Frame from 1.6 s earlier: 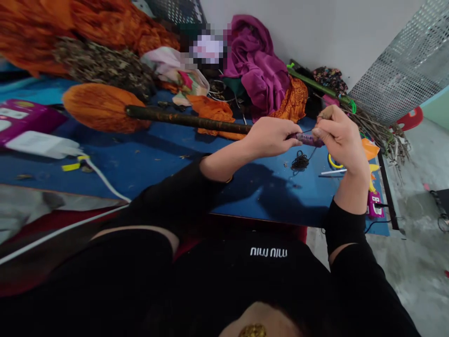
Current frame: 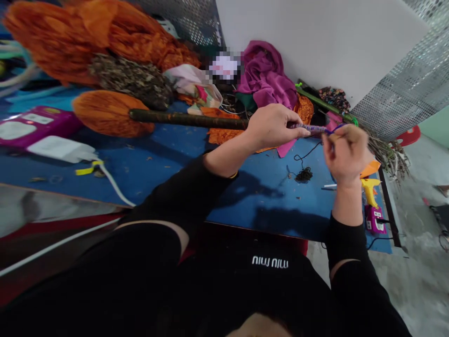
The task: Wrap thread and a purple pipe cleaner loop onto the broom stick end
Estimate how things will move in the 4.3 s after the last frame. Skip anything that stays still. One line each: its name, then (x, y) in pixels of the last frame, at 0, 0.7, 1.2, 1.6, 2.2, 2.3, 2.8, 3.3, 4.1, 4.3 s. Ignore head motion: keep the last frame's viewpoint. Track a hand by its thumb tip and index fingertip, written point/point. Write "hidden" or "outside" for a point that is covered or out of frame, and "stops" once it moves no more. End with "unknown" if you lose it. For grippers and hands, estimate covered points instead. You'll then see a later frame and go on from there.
wooden broom stick with orange head and purple loop: (207, 122) (206, 118) (206, 122) (208, 124) (205, 120) (207, 120) (211, 129) (219, 139) (216, 140) (212, 139)
left hand: (304, 130)/(299, 130) (300, 122)/(295, 123) (302, 133)/(296, 133) (302, 136)/(296, 137) (300, 121)/(297, 119) (301, 122)/(297, 119) (305, 155)/(296, 149) (295, 168)/(289, 168) (306, 166)/(300, 163) (305, 157)/(303, 155)

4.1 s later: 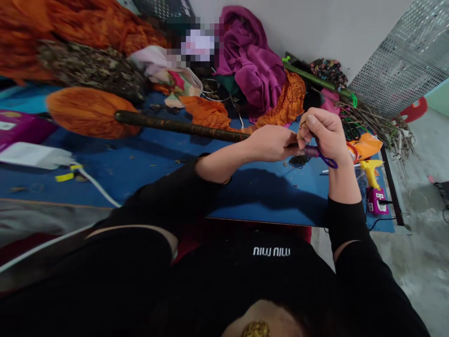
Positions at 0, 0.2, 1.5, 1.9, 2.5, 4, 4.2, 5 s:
wooden broom stick with orange head and purple loop: (198, 130) (192, 129) (178, 127) (174, 123) (171, 116) (178, 126) (181, 131) (194, 133)
black thread bundle: (299, 161) (300, 159) (297, 158) (302, 158) (311, 164) stops
left hand: (301, 152)/(295, 149) (300, 142)/(298, 140) (296, 128)/(294, 124) (295, 125)/(294, 121) (294, 106)/(291, 104) (299, 130)/(296, 121) (302, 141)/(296, 134) (301, 146)/(295, 144)
right hand: (302, 111)/(305, 133) (324, 119)/(324, 134) (436, 99)/(398, 92) outside/(434, 97) (398, 131)/(393, 126) (313, 105)/(320, 120) (303, 109)/(315, 122) (316, 92)/(307, 120)

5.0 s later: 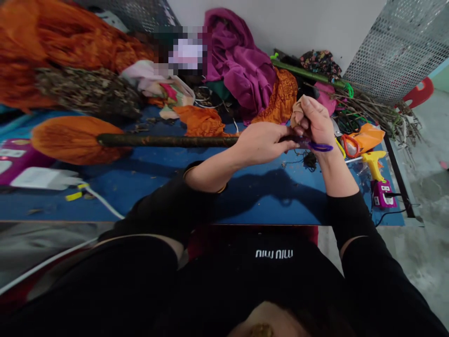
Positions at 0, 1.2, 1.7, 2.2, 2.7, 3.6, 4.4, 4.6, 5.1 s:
wooden broom stick with orange head and purple loop: (186, 141) (166, 133) (157, 125) (164, 134) (178, 145) (183, 141) (168, 135) stops
black thread bundle: (309, 161) (297, 161) (291, 160) (304, 162) (306, 163) (306, 163) (299, 165) stops
yellow hot glue gun: (373, 163) (373, 163) (373, 163) (373, 163) (373, 163) (373, 163) (375, 158) (376, 156) (424, 171)
left hand: (297, 143)/(292, 141) (291, 117)/(294, 110) (287, 101)/(286, 94) (292, 126)/(291, 118) (297, 142)/(293, 141) (298, 153)/(299, 160) (297, 151)/(302, 155) stops
right hand: (304, 84)/(299, 115) (314, 107)/(296, 132) (333, 89)/(321, 132) (311, 91)/(319, 116) (302, 88)/(307, 115) (297, 95)/(309, 121) (371, 166)/(377, 164) (370, 165)/(380, 162) (401, 166)/(401, 165)

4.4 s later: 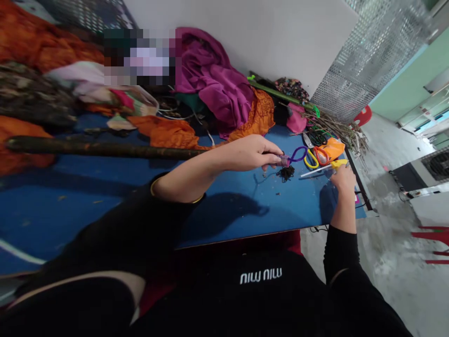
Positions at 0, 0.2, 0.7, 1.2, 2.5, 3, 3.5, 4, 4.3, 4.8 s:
yellow hot glue gun: (340, 165) (340, 164) (369, 173) (307, 192) (302, 191) (302, 192) (301, 192) (299, 191) (301, 193) (306, 195)
right hand: (337, 172)/(342, 169) (336, 171)/(343, 168) (358, 169)/(358, 169) (299, 197)/(300, 193) (294, 194)/(300, 196) (296, 194)/(303, 196) (293, 195)/(302, 197) (292, 195)/(300, 196) (293, 196)/(302, 198) (296, 197)/(303, 198)

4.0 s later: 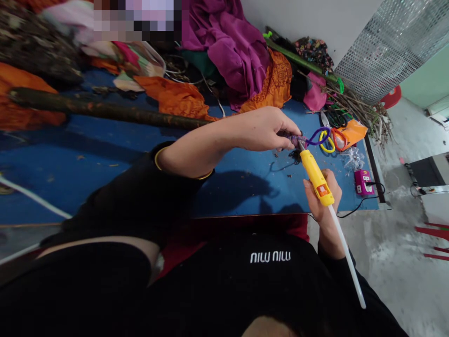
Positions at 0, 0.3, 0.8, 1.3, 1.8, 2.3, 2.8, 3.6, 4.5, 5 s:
wooden broom stick with orange head and purple loop: (149, 117) (149, 117) (151, 116) (147, 116) (150, 124) (152, 132) (153, 133) (154, 134) (157, 129) (146, 123)
yellow hot glue gun: (316, 177) (319, 178) (323, 181) (333, 181) (335, 171) (324, 162) (321, 162) (321, 164) (338, 174) (356, 138)
left hand: (293, 146)/(298, 146) (293, 146)/(297, 147) (294, 144)/(297, 148) (293, 137)/(300, 136) (293, 130)/(303, 121) (295, 131)/(305, 125) (295, 132)/(305, 127) (293, 133)/(303, 126) (294, 136)/(305, 127) (298, 144)/(300, 142)
right hand: (305, 179)/(314, 181) (306, 180)/(315, 183) (310, 182)/(315, 184) (316, 184)/(320, 183) (317, 173)/(322, 176) (312, 163)/(317, 169) (308, 163)/(316, 169) (308, 164)/(317, 172) (326, 175)/(325, 176) (351, 148)/(356, 142)

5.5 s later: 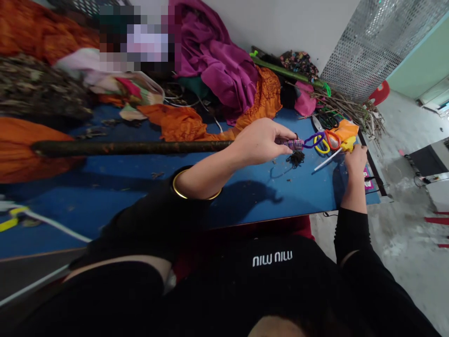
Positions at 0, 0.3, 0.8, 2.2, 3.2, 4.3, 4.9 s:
wooden broom stick with orange head and purple loop: (153, 147) (154, 147) (158, 146) hidden (173, 150) (164, 157) (161, 159)
right hand: (348, 153)/(350, 147) (350, 150)/(356, 140) (301, 140)/(302, 148) (294, 149)/(308, 165) (285, 151)/(288, 152) (293, 127)/(297, 142) (301, 133)/(296, 151)

